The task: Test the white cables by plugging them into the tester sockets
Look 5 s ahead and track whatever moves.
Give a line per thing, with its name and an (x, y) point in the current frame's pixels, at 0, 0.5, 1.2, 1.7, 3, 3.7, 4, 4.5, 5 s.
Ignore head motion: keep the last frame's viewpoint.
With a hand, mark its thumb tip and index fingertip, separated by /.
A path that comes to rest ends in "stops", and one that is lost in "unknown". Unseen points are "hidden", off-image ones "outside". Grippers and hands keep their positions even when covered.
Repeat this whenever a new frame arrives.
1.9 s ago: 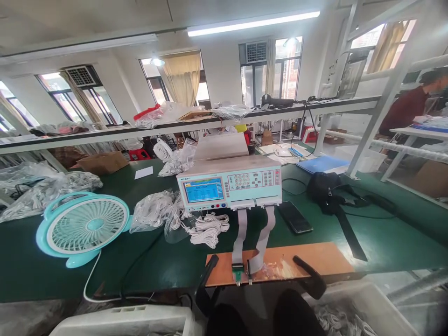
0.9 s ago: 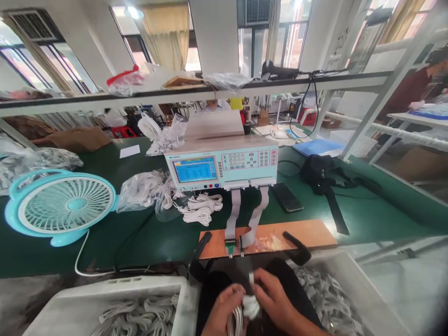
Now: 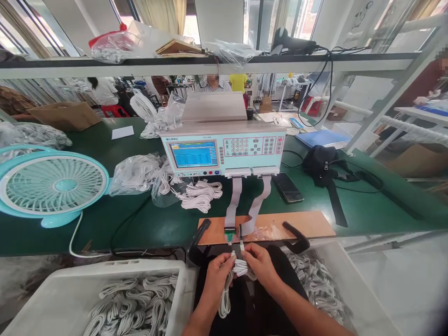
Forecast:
coiled white cable: (225, 299) (223, 292) (230, 288) (227, 273) (265, 286) (248, 307) (244, 306) (245, 269) (243, 267)
left hand: (237, 255)/(238, 261) (233, 252)/(234, 263) (233, 250)/(236, 257) (232, 242)/(231, 255) (264, 285)/(260, 263) (246, 272)/(246, 283) (246, 267)/(243, 276) (239, 255)/(241, 258) (233, 251)/(235, 261)
right hand: (241, 251)/(243, 258) (239, 247)/(244, 255) (238, 246)/(237, 254) (239, 246)/(236, 253) (264, 280)/(255, 279) (253, 306)/(245, 301) (249, 301)/(246, 302) (245, 249)/(246, 257) (241, 244)/(242, 253)

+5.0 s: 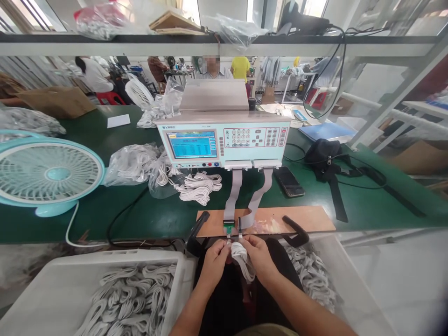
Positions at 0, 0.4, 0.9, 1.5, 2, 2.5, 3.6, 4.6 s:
coiled white cable: hidden hidden hidden hidden hidden hidden (253, 294) (242, 262)
coiled white cable: hidden hidden hidden hidden hidden hidden (244, 320) (229, 287)
left hand: (232, 245)/(234, 254) (230, 240)/(235, 248) (156, 266)/(164, 263) (141, 276)/(142, 279) unknown
right hand: (240, 238)/(241, 247) (239, 239)/(240, 245) (236, 245)/(237, 241) (236, 248)/(238, 240) (235, 242)/(234, 244) (239, 240)/(242, 248) (262, 288)/(254, 287) (241, 243)/(242, 251)

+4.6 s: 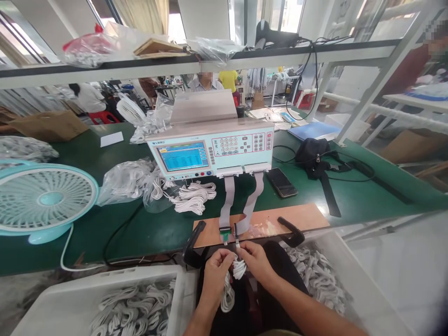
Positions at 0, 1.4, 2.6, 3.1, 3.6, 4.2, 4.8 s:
coiled white cable: (227, 295) (221, 289) (227, 275) (234, 284) (247, 296) (266, 287) (244, 287)
left hand: (234, 253)/(233, 258) (228, 249)/(228, 261) (227, 244)/(229, 256) (233, 248)/(236, 260) (238, 246)/(244, 257) (253, 276)/(255, 274) (241, 270)/(243, 269)
right hand: (238, 248)/(239, 257) (235, 245)/(235, 250) (233, 248)/(232, 252) (235, 252)/(238, 259) (285, 280)/(281, 271) (264, 281)/(256, 290) (248, 277)/(249, 283)

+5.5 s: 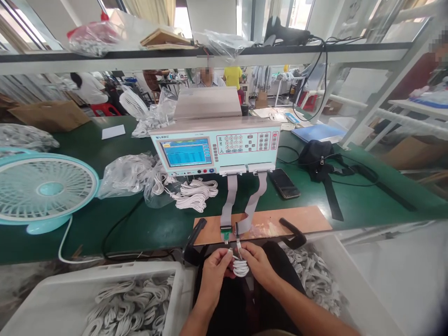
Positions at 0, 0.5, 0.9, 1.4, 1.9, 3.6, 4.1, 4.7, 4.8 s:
coiled white cable: (240, 267) (239, 265) (239, 266) (236, 264) (238, 263) (236, 267) (241, 258) hidden hidden
coiled white cable: hidden hidden hidden hidden hidden hidden (237, 286) (261, 297) (250, 277)
coiled white cable: hidden hidden hidden hidden hidden hidden (228, 304) (251, 312) (254, 320)
left hand: (233, 252)/(234, 256) (228, 247)/(230, 258) (228, 248)/(229, 260) (215, 250)/(221, 258) (160, 275)/(159, 275) unknown
right hand: (240, 249)/(237, 256) (238, 246)/(234, 251) (238, 246)/(233, 250) (237, 249)/(234, 248) (238, 249)/(238, 244) (237, 247)/(236, 253) (237, 249)/(240, 256) (271, 283)/(268, 281) (259, 284)/(257, 286)

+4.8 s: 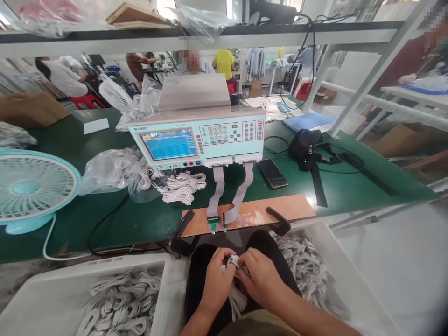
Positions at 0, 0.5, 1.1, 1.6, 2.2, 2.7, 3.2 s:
coiled white cable: (234, 263) (228, 260) (225, 253) stops
coiled white cable: (237, 301) (216, 294) (209, 291) (206, 280) (215, 274) stops
left hand: (232, 263)/(236, 259) (229, 254)/(226, 252) (218, 253)/(219, 243) (216, 239)/(218, 250) (213, 237)/(219, 244) (213, 232)/(214, 244) (215, 232)/(214, 244)
right hand: (242, 269)/(241, 270) (231, 249)/(230, 257) (223, 236)/(226, 245) (221, 233)/(223, 241) (221, 232)/(218, 240) (220, 235)/(219, 240) (220, 235)/(222, 241)

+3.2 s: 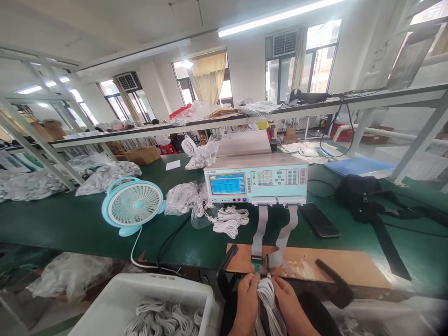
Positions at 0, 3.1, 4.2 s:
coiled white cable: (259, 322) outside (270, 305)
left hand: (260, 272)/(258, 288) (268, 297)/(267, 309) (262, 285)/(265, 293)
right hand: (267, 277)/(268, 286) (273, 333)/(271, 334) (270, 283)/(272, 293)

